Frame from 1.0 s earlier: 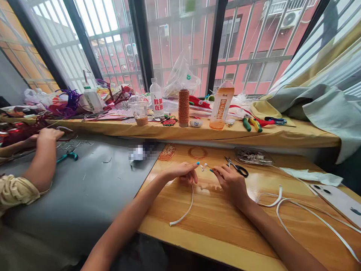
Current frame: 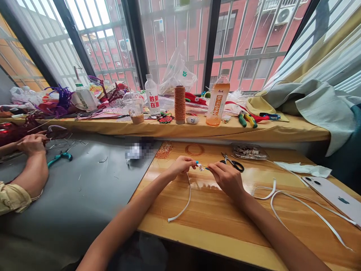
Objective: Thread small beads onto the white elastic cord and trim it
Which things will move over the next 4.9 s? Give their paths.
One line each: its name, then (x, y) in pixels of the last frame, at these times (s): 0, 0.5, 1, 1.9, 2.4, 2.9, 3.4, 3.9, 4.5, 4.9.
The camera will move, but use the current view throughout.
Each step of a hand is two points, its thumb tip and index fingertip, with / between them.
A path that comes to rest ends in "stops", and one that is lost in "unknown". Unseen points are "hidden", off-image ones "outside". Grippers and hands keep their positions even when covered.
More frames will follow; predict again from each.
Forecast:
left hand: (199, 162)/(197, 169) (197, 160)/(196, 162) (198, 161)/(197, 161) (197, 159)/(196, 160) (197, 160)/(196, 161) (197, 162)/(197, 163) (196, 162)/(196, 163) (196, 163)/(196, 163) (197, 163)/(198, 165) (197, 168)/(199, 169)
right hand: (209, 168)/(208, 167) (206, 173)/(205, 175) (206, 175)/(203, 175) (206, 171)/(202, 170) (203, 172)/(203, 168) (207, 171)/(203, 169) (206, 174)/(202, 173) (207, 173)/(202, 173) (207, 172)/(203, 169) (207, 175)/(202, 175)

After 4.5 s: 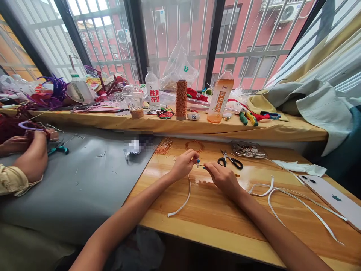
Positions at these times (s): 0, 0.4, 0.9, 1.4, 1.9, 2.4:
thin yellow stick tool: (201, 166) (201, 170) (204, 167) (206, 164) (209, 161) (226, 167)
short white cord: (266, 194) (266, 194) (266, 194) (266, 194) (256, 198) (241, 195)
right hand: (207, 169)/(204, 166) (207, 172)/(202, 172) (208, 168)/(204, 168) (206, 164)/(206, 166) (207, 163)/(207, 169) (222, 159)/(224, 147)

